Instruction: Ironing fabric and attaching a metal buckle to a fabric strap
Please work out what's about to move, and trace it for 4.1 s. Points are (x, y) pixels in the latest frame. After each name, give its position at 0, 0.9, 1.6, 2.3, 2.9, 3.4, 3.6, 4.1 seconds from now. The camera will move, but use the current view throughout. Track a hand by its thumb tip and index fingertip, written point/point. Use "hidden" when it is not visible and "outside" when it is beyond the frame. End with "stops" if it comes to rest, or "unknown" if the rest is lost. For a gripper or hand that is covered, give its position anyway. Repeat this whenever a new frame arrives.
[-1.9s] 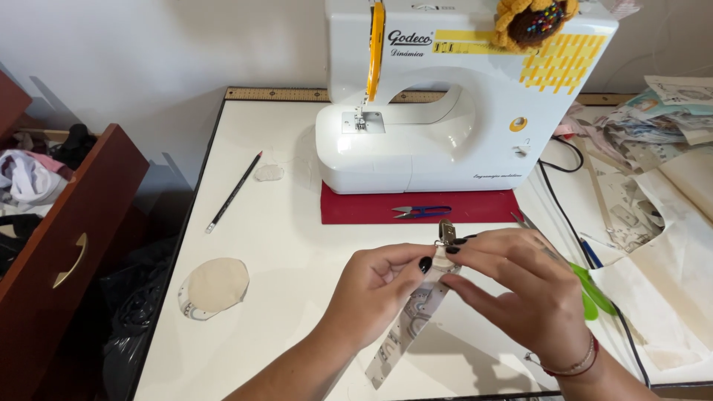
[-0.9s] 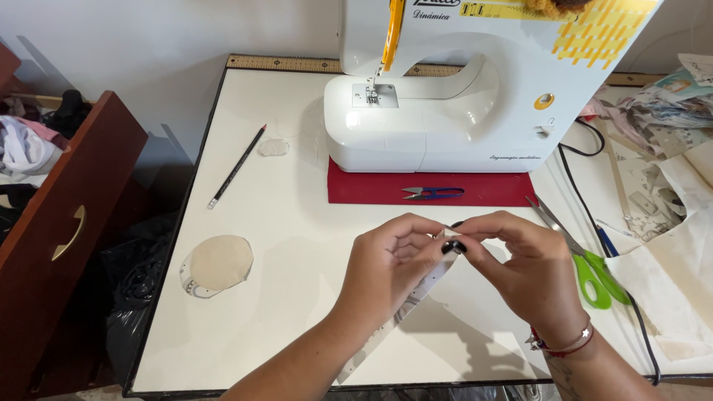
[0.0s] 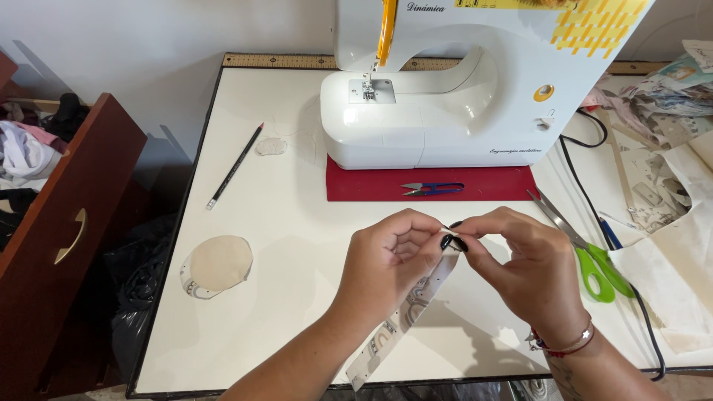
white patterned fabric strap: (405, 315) (442, 256) (428, 262) (424, 285) (416, 306) (424, 302) (429, 302) (435, 297)
metal buckle clip: (453, 226) (441, 238) (442, 239) (436, 240) (441, 254) (455, 261) (457, 269) (470, 259)
left hand: (442, 241)/(443, 240) (449, 249)/(443, 234) (431, 254)/(435, 235) (431, 262)/(415, 250) (434, 279)/(414, 263) (436, 282)/(408, 272) (434, 286)/(411, 276) (433, 280)/(430, 261)
right hand: (462, 236)/(460, 232) (457, 241)/(454, 246) (442, 249)/(444, 260) (445, 269)/(439, 262) (474, 291)/(448, 288) (464, 261)/(457, 238) (464, 273)/(450, 251) (458, 278)/(441, 230)

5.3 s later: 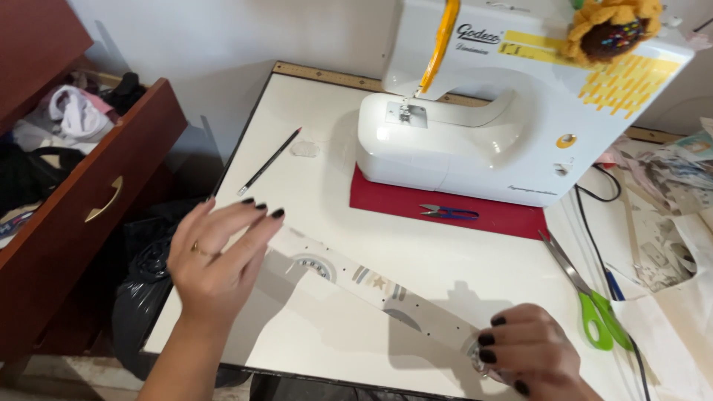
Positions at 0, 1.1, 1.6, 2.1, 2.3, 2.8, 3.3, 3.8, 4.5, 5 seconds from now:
white patterned fabric strap: (377, 287) (348, 283) (339, 276) (362, 290) (399, 296) (431, 288) stops
metal buckle clip: (480, 359) (400, 336) (394, 345) (388, 353) (393, 370) (386, 387) (375, 382) (376, 393) stops
left hand: (267, 218)/(279, 225) (396, 331)/(405, 324) (378, 330)/(379, 331) (380, 342)/(354, 318) (388, 360)/(370, 333) (378, 379)/(366, 355) (366, 373)/(363, 350) (380, 376)/(388, 346) (377, 379)/(391, 360) (374, 379)/(389, 353)
right hand: (508, 375)/(513, 376) (429, 352)/(444, 368) (403, 353)/(406, 360) (402, 296)/(379, 247) (406, 290)/(395, 263) (466, 240)/(463, 225) (489, 220)/(489, 211) (479, 216)/(483, 206) (480, 223)/(484, 208) (481, 222)/(485, 208)

